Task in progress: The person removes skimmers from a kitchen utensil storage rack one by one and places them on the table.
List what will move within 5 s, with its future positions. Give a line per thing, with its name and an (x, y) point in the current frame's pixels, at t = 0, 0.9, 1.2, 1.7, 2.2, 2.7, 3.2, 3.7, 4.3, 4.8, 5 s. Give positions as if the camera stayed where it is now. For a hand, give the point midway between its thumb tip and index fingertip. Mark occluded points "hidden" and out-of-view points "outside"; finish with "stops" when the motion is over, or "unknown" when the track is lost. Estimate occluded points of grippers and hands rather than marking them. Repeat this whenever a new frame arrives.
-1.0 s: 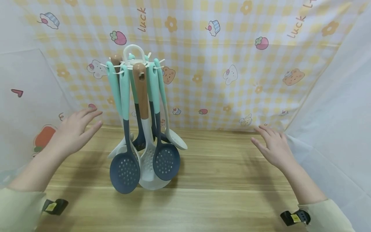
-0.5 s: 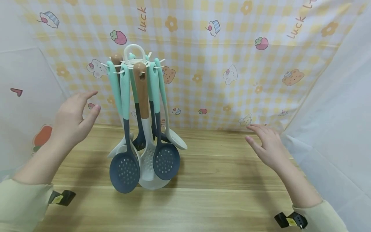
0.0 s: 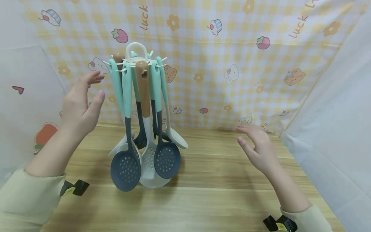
dark skimmer with mint handle: (160, 135) (160, 135) (160, 135) (160, 135) (160, 135) (160, 135) (162, 134) (163, 134) (165, 135) (168, 135) (169, 134)
left hand: (96, 81) (105, 65) (109, 64) (115, 65) (118, 60) (121, 64) (121, 67) stops
right hand: (237, 134) (208, 141) (196, 142) (176, 144) (167, 141) (164, 140) (161, 137) (159, 133) (162, 133) (164, 132) (166, 132)

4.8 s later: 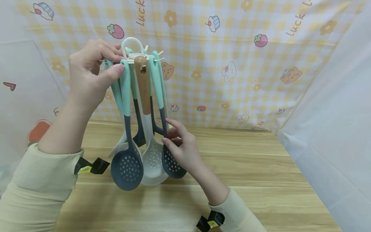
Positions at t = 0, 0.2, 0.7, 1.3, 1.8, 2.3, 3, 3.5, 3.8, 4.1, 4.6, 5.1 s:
dark skimmer with mint handle: (165, 133) (166, 132) (169, 131) (172, 132) (179, 133) (188, 134) (195, 140) (196, 145) (196, 149) (196, 153) (194, 159) (192, 164)
right hand: (162, 130) (163, 130) (166, 129) (169, 129) (176, 130) (185, 131) (192, 137) (194, 141) (194, 144) (194, 147) (192, 153) (190, 157)

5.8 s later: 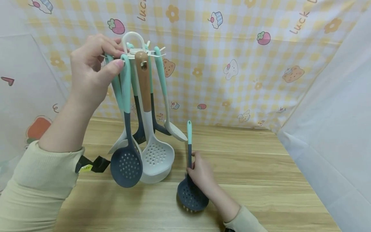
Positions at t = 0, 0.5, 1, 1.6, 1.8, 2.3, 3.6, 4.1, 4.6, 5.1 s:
dark skimmer with mint handle: (190, 168) (187, 173) (186, 176) (186, 176) (186, 176) (186, 176) (185, 182) stops
left hand: (116, 59) (116, 60) (117, 59) (117, 59) (116, 59) (116, 59) (124, 60) stops
right hand: (187, 162) (185, 166) (184, 172) (184, 173) (183, 173) (183, 171) (172, 144) (162, 138) (155, 133) (153, 132)

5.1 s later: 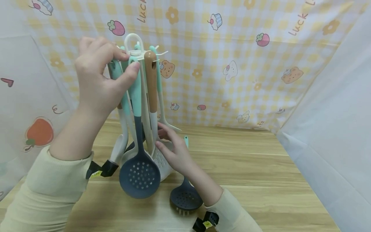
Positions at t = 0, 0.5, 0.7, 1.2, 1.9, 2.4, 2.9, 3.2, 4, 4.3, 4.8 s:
white skimmer with wooden handle: (155, 129) (156, 131) (156, 131) (159, 131) (166, 132) (173, 132) (177, 134) (180, 134) (200, 139) (207, 140) (215, 140)
left hand: (127, 62) (127, 62) (127, 62) (128, 62) (129, 62) (129, 62) (124, 60) (115, 56) (115, 60) stops
right hand: (153, 133) (152, 135) (152, 136) (155, 136) (160, 136) (167, 136) (173, 137) (176, 138) (195, 143) (202, 144) (210, 145)

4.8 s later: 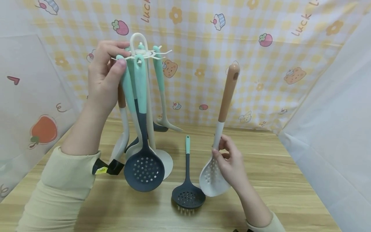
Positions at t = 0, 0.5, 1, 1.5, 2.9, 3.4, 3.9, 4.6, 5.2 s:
white skimmer with wooden handle: (217, 139) (224, 143) (225, 149) (229, 154) (225, 168) (222, 172) (220, 174) stops
left hand: (122, 58) (129, 59) (135, 62) (133, 60) stops
right hand: (212, 144) (218, 147) (221, 150) (223, 154) (220, 166) (218, 170) (216, 173) (215, 176) (214, 176)

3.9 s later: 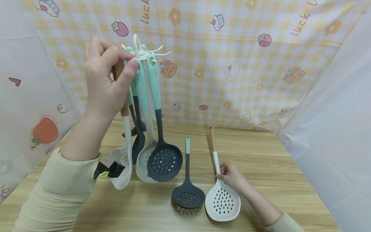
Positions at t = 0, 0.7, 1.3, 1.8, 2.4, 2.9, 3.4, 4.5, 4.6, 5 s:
left hand: (130, 61) (130, 61) (130, 61) (131, 59) (131, 58) (133, 60) (133, 61) (137, 61) stops
right hand: (216, 173) (215, 176) (214, 176) (215, 176) (216, 168) (208, 151) (198, 138) (172, 134) (170, 135) (166, 137)

